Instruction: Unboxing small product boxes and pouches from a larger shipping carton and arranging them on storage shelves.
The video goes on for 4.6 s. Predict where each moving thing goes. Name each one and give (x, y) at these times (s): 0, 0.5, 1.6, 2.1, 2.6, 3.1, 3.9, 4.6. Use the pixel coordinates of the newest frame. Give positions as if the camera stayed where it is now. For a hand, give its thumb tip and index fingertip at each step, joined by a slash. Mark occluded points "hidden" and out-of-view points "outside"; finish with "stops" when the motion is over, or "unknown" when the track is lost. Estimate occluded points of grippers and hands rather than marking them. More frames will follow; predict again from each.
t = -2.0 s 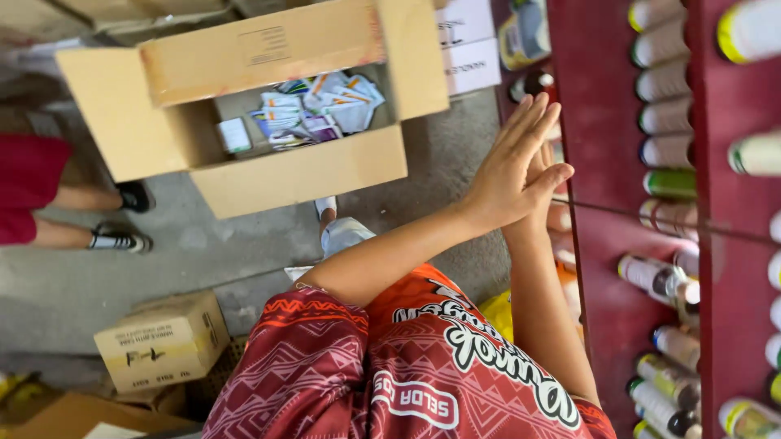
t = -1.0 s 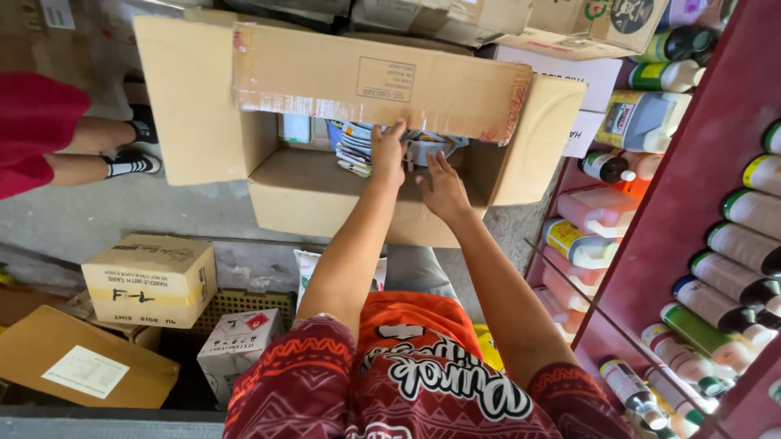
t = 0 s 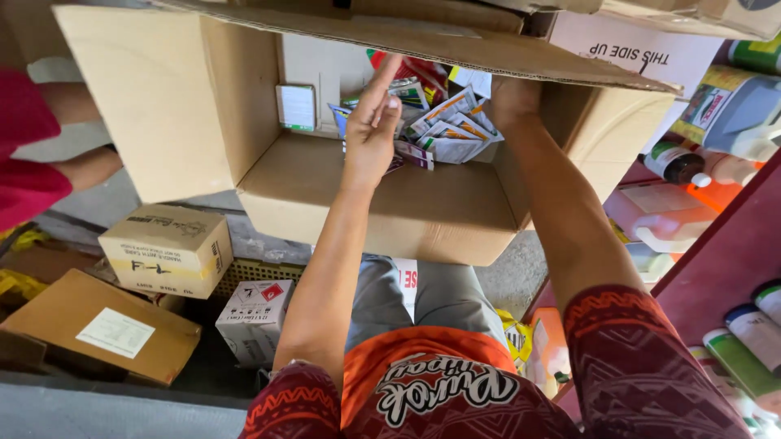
white product box with yellow stripe: (476, 80) (456, 241) outside outside outside outside outside outside
large open cardboard shipping carton: (378, 122) (379, 151) (375, 137) stops
left hand: (399, 101)/(391, 63) (412, 181)/(413, 145) unknown
right hand: (494, 68)/(500, 63) (491, 236)/(481, 217) outside outside outside outside outside outside

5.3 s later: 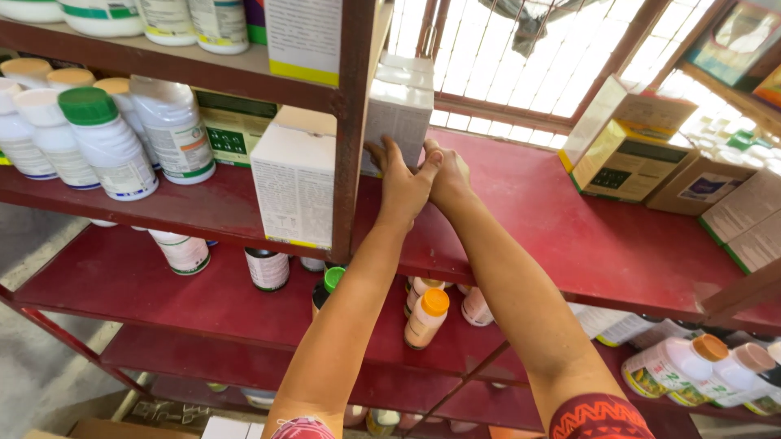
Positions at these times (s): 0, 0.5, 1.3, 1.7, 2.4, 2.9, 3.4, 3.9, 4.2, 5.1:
white product box with yellow stripe: (397, 126) (417, 170) stops
left hand: (440, 153)/(383, 136) (449, 321)/(411, 260) outside outside outside outside outside outside outside outside
right hand: (413, 165)/(420, 146) (419, 320)/(442, 251) outside outside outside outside unknown

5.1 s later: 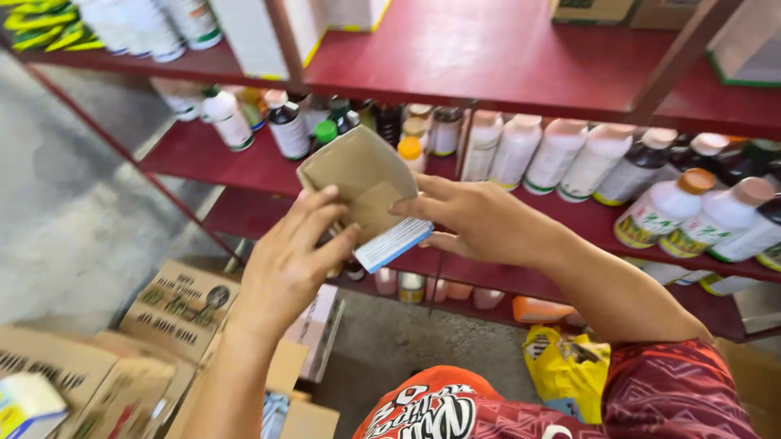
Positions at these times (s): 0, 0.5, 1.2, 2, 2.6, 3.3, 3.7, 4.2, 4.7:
open-top display box with blue and green trim: (366, 198) (485, 53) (458, 40) (453, 43) hidden hidden hidden hidden hidden
left hand: (331, 248)/(353, 228) (444, 74)/(480, 22) (435, 67)/(437, 32) (427, 63)/(433, 21) (344, 267)/(321, 245) outside outside outside outside
right hand: (425, 247)/(391, 210) (507, 110)/(507, 66) (468, 81)/(462, 53) (463, 74)/(462, 39) (374, 220)/(357, 205) outside outside outside outside

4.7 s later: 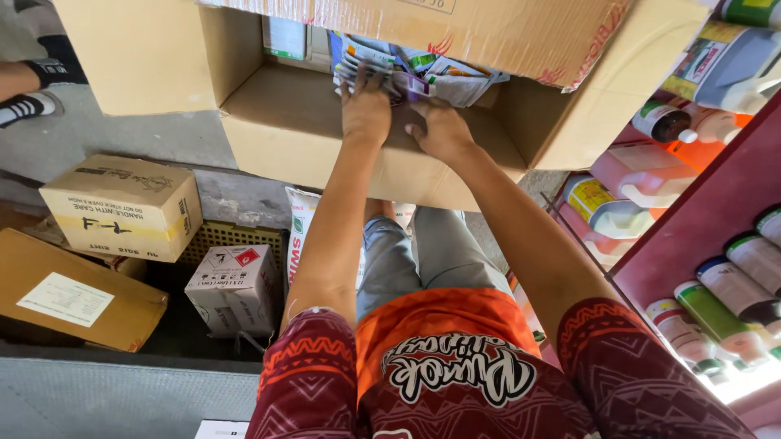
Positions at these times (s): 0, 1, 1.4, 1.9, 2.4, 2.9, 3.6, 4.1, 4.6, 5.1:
white pouch with orange and green stripes: hidden (588, 281) outside outside outside outside outside outside outside outside
left hand: (380, 97)/(384, 85) (484, 263)/(499, 226) (623, 340)/(636, 330) outside outside outside outside outside outside outside
right hand: (410, 130)/(413, 107) (605, 281)/(636, 262) outside outside outside outside outside outside outside outside

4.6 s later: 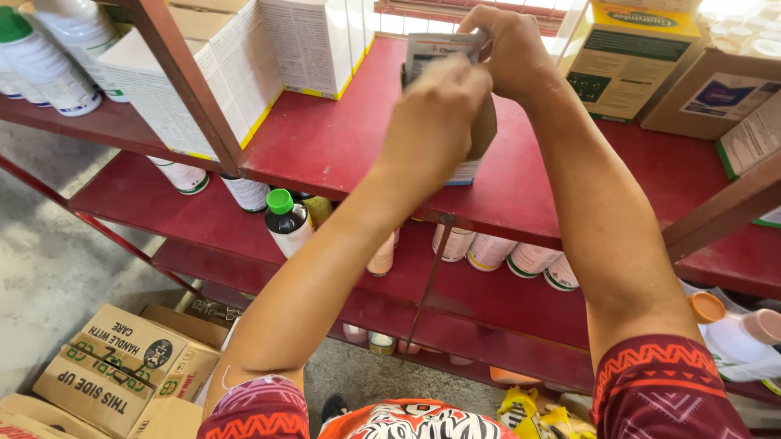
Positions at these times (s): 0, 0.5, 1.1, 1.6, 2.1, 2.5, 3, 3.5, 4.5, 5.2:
white pouch with orange and green stripes: (439, 59) (435, 71) (435, 69) (436, 71) (439, 65) (440, 67) (439, 66) (431, 108) stops
left hand: (463, 98)/(468, 90) (448, 133)/(451, 133) (443, 129)/(449, 125) (444, 129)/(449, 125) (443, 113)/(433, 72) (441, 116)/(431, 76) (441, 112)/(432, 75) (430, 205)/(438, 159) outside outside
right hand: (455, 61)/(463, 39) (454, 70)/(461, 44) (442, 49)/(456, 34) (441, 46)/(458, 38) (445, 59)/(452, 40) (445, 69)/(454, 58) (451, 63)/(460, 54) (504, 34)/(508, 29) outside outside

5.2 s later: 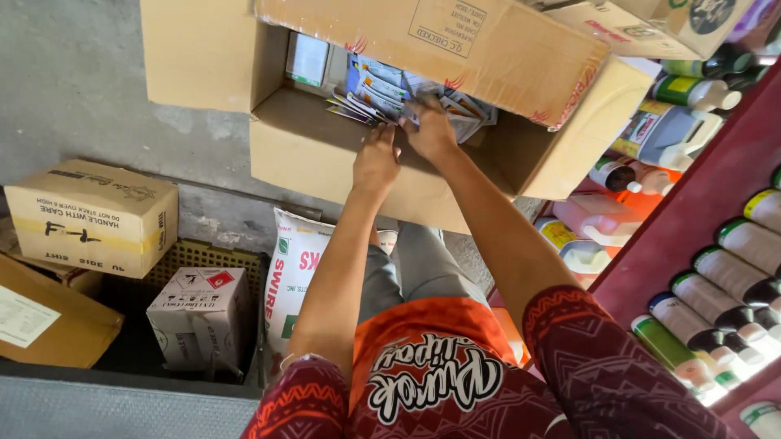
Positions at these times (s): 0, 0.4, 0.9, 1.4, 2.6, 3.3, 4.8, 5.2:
white pouch with orange and green stripes: hidden (371, 90) (410, 180) outside outside outside outside outside
left hand: (397, 150)/(391, 125) (363, 133)/(363, 123) (398, 173)/(426, 159) outside outside outside outside outside
right hand: (402, 121)/(406, 103) (387, 131)/(386, 117) (451, 290)/(461, 262) outside outside outside outside outside

